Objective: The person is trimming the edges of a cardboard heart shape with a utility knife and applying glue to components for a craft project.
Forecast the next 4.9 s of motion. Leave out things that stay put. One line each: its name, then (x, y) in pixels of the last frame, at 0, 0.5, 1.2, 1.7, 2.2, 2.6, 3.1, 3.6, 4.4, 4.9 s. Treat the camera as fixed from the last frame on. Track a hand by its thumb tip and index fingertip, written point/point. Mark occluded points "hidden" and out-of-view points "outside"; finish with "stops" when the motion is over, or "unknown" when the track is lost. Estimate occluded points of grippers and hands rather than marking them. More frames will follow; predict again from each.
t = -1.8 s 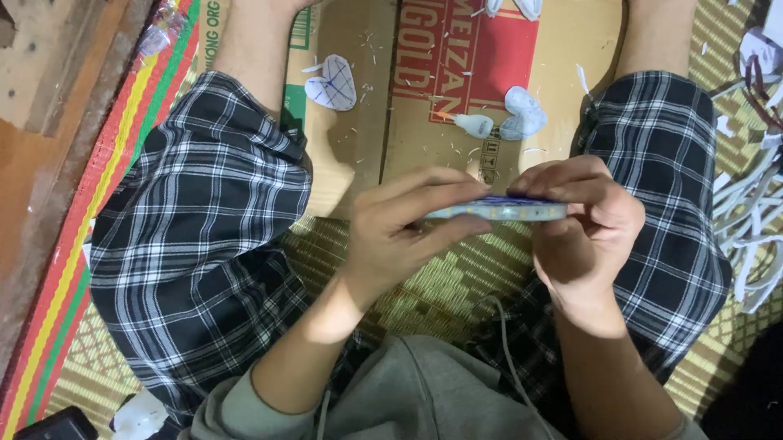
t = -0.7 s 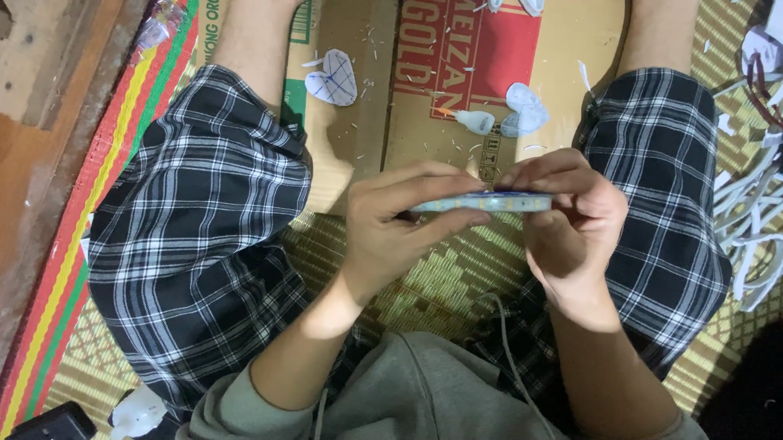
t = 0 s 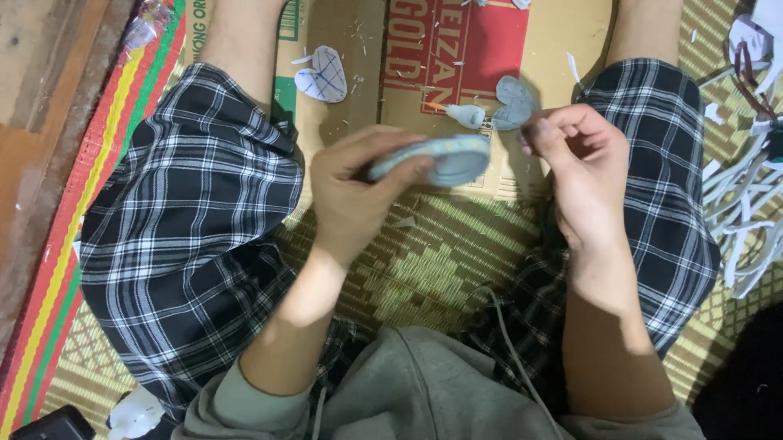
layered cardboard craft piece with edge strip: (434, 160) (408, 136) (417, 153) (440, 164) (450, 176) stops
small glue bottle with orange tip: (464, 115) (464, 115) (482, 103) (573, 115) (529, 140) (522, 141) (519, 140) (520, 141) (513, 142) (511, 143)
left hand: (435, 164)/(424, 142) (407, 136)/(394, 121) (425, 156)/(415, 139) (449, 174)/(442, 147) (458, 181)/(452, 161) (461, 182)/(453, 162) stops
right hand: (538, 124)/(536, 133) (482, 127)/(475, 98) (498, 115)/(499, 92) (603, 135)/(615, 103) (561, 141)/(568, 126) (556, 145)/(566, 130) (549, 148)/(563, 129) (548, 147)/(563, 130) (542, 149)/(559, 133) (543, 148)/(555, 140)

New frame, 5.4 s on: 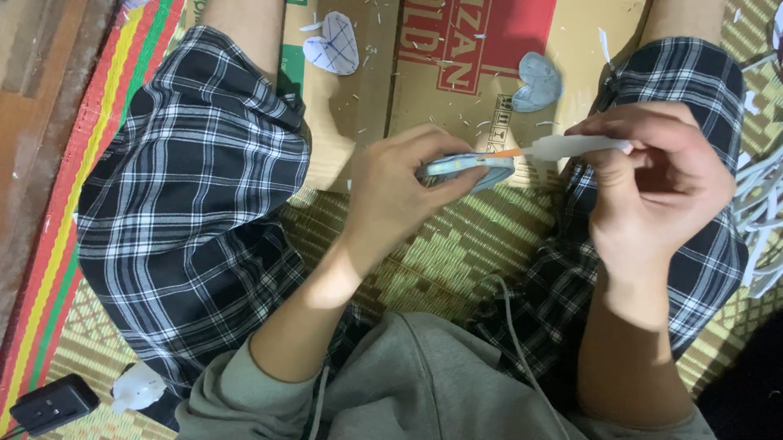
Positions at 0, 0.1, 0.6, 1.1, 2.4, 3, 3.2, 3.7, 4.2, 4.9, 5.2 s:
layered cardboard craft piece with edge strip: (467, 169) (469, 169) (472, 170) (471, 170) (468, 171) (399, 120) (382, 115) (372, 112) stops
small glue bottle with orange tip: (564, 147) (571, 144) (554, 150) (560, 148) (586, 134) (489, 130) (442, 144) (429, 138) (423, 141) (433, 138) (438, 137)
left hand: (481, 171)/(471, 150) (482, 173)/(471, 151) (485, 173)/(473, 151) (484, 174)/(474, 152) (480, 176)/(472, 152) (401, 119)/(390, 97) (387, 111)/(372, 90) (377, 107)/(362, 86) stops
right hand: (594, 130)/(610, 127) (595, 132)/(620, 120) (578, 140)/(597, 127) (582, 141)/(603, 131) (606, 132)/(637, 118) (496, 134)/(500, 132) (448, 154)/(444, 130) (422, 147)/(420, 123) (419, 149)/(413, 123) (424, 143)/(422, 122) (428, 144)/(428, 122)

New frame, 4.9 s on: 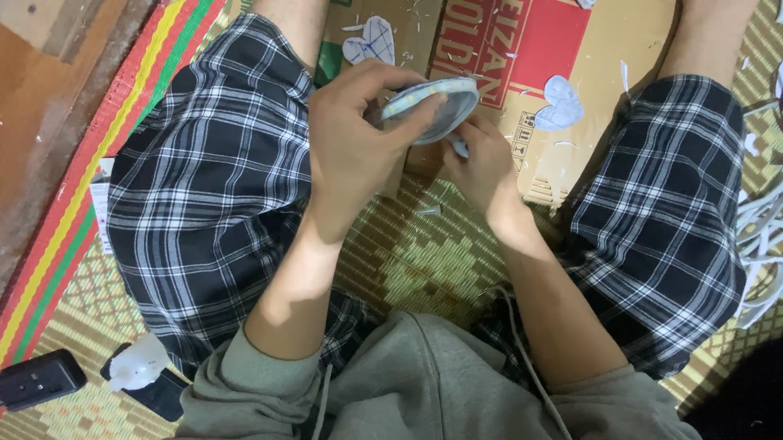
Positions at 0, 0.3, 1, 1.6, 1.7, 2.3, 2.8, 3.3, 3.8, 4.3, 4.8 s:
layered cardboard craft piece with edge strip: (429, 108) (429, 108) (452, 127) (483, 144) (484, 144) (494, 149) (500, 158) (500, 158) (505, 167) (504, 181) (513, 174)
small glue bottle with orange tip: (458, 144) (462, 144) (504, 104) stops
left hand: (437, 105)/(425, 84) (436, 102)/(424, 84) (462, 135)/(457, 111) (487, 161)/(492, 125) (487, 160)/(491, 123) (490, 154)/(490, 124) (470, 131)/(469, 129) (485, 134)/(476, 113) (480, 139)/(473, 135) (474, 145)/(474, 137) (479, 149)/(476, 131)
right hand: (448, 149)/(448, 128) (452, 149)/(453, 129) (519, 114)/(497, 89) (498, 149)/(502, 131) (504, 148)/(505, 132) (489, 144)/(491, 136) (515, 127)/(501, 131) (519, 130)/(509, 131) (504, 155)/(517, 150) (485, 172)/(510, 170) (494, 166)/(521, 160)

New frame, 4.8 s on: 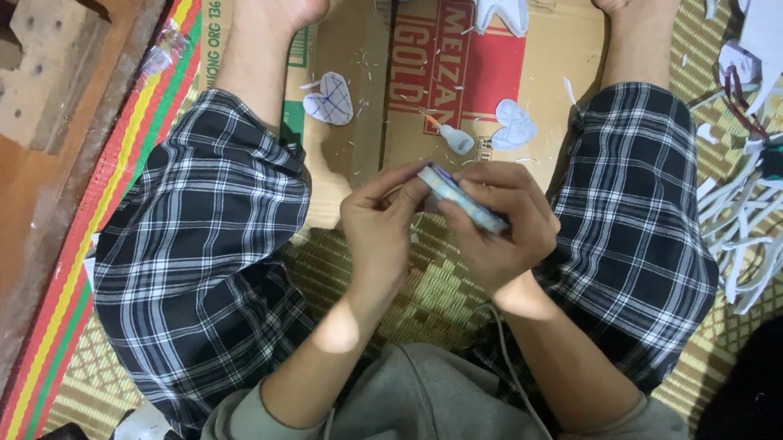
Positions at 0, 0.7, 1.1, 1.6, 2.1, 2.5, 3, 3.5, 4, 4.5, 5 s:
layered cardboard craft piece with edge strip: (461, 199) (469, 192) (476, 184) (476, 185) (477, 190) (475, 190) (468, 192) (476, 194) (472, 183) stops
left hand: (430, 178)/(425, 162) (438, 188)/(427, 163) (443, 184)/(430, 159) (465, 194)/(437, 143) (476, 198)/(453, 157) (460, 193)/(444, 151) (460, 204)/(448, 175) (462, 194)/(454, 179) (459, 200)/(470, 176) (457, 194)/(460, 179) (475, 194)/(469, 180)
right hand: (437, 196)/(464, 187) (443, 183)/(471, 178) (465, 174)/(484, 170) (491, 161)/(487, 160) (490, 167)/(487, 165) (499, 171)/(492, 165) (490, 188)/(481, 168) (491, 182)/(481, 173) (494, 164)/(480, 158) (492, 167)/(482, 157) (496, 166)/(489, 164)

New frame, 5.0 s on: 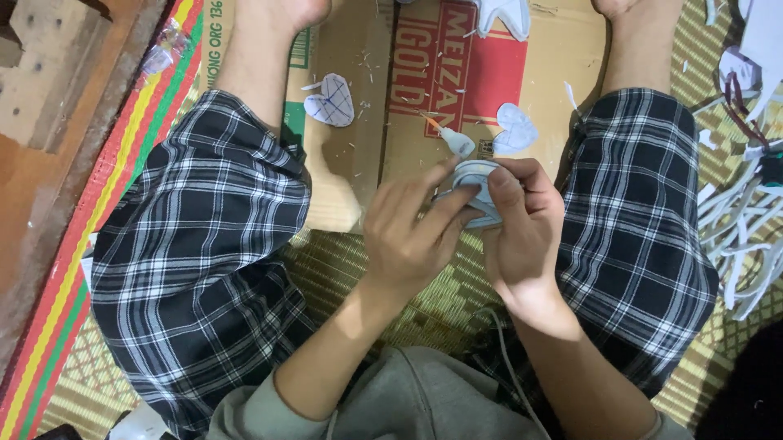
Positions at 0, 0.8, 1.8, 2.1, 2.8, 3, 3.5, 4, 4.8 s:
layered cardboard craft piece with edge strip: (475, 191) (476, 195) (409, 165) (413, 167) (444, 181) (444, 191) (450, 192) stops
small glue bottle with orange tip: (455, 141) (455, 141) (453, 137) (460, 130) (572, 155) (560, 161) (555, 166) (558, 172) (561, 178)
left hand: (480, 198)/(474, 185) (469, 204)/(463, 171) (400, 162)/(401, 146) (411, 171)/(407, 148) (447, 187)/(442, 157) (449, 185)/(444, 162) (459, 194)/(456, 169) (463, 200)/(459, 173) (469, 206)/(464, 175)
right hand: (501, 171)/(493, 170) (484, 184)/(484, 172) (459, 151)/(457, 121) (456, 140)/(459, 120) (599, 165)/(626, 133) (590, 162)/(619, 137) (580, 165)/(598, 146) (587, 170)/(603, 154) (594, 175)/(604, 161)

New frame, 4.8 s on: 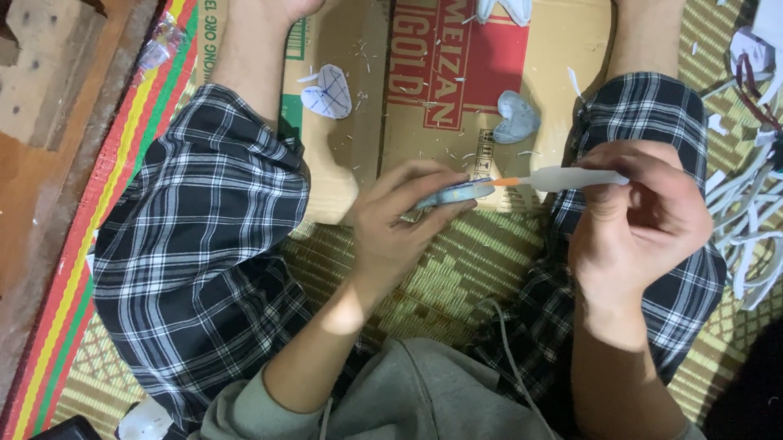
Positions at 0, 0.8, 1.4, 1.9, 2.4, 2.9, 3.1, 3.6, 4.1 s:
small glue bottle with orange tip: (564, 180) (562, 185) (568, 180) (562, 182) (558, 189) (557, 196) (557, 196) (574, 189) (568, 190)
right hand: (599, 177)/(610, 161) (596, 189)/(609, 178) (604, 182)/(622, 169) (599, 186)/(615, 175) (587, 195)/(605, 191) (589, 197)/(607, 204) (584, 192)/(604, 205) (613, 190)/(632, 191) (602, 194)/(625, 193)

